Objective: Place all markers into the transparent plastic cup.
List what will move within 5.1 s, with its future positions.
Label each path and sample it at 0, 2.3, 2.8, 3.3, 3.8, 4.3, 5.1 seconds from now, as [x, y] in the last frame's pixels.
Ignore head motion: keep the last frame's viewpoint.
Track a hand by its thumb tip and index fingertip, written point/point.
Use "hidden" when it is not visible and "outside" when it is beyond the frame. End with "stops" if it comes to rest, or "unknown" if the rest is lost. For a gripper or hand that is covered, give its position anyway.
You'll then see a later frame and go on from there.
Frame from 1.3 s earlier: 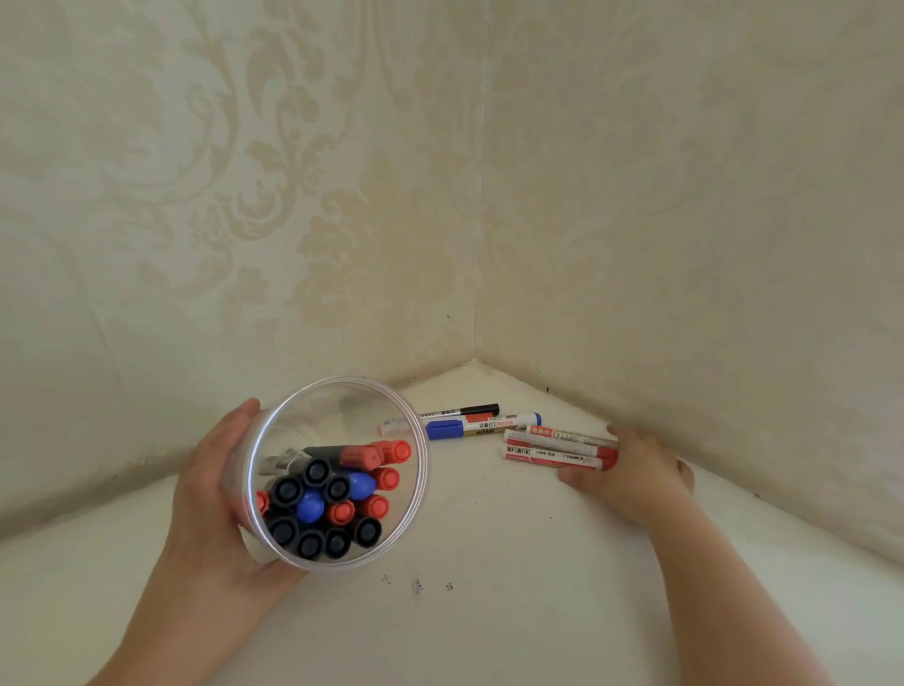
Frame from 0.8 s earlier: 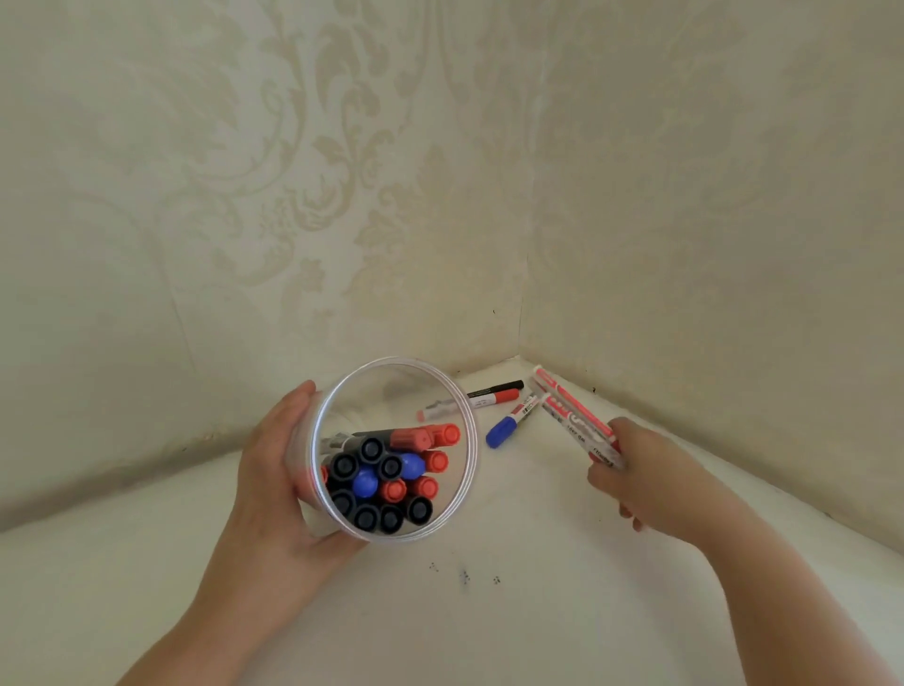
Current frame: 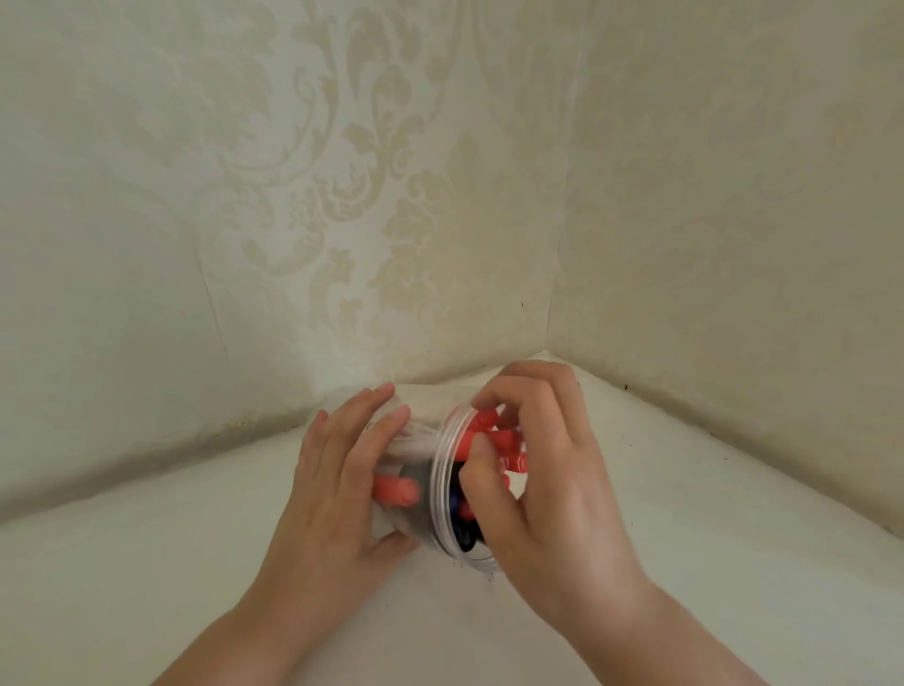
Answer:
transparent plastic cup: [428, 478] hidden [412, 430] [395, 430] [395, 433] [376, 435] [429, 457]
bunch of blue, red and black markers: hidden [503, 411] [563, 365] [395, 388] [387, 401] [374, 412] [412, 422]
right hand: [471, 436]/[470, 402] [518, 417]/[497, 389] [569, 399]/[558, 390] [526, 376]/[480, 409] [500, 425]/[409, 375] [398, 435]/[377, 404] [479, 435]/[458, 408]

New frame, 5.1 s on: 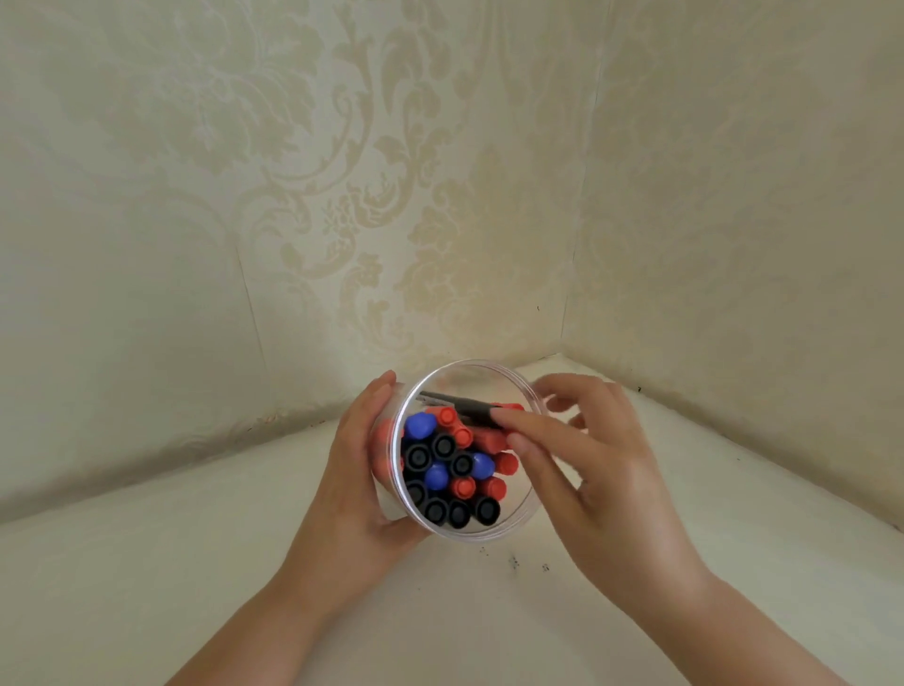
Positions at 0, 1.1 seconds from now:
transparent plastic cup: [460, 450] [507, 446]
left hand: [460, 509]/[393, 381] [508, 524]/[454, 388]
right hand: [514, 428]/[491, 404] [541, 468]/[545, 409]

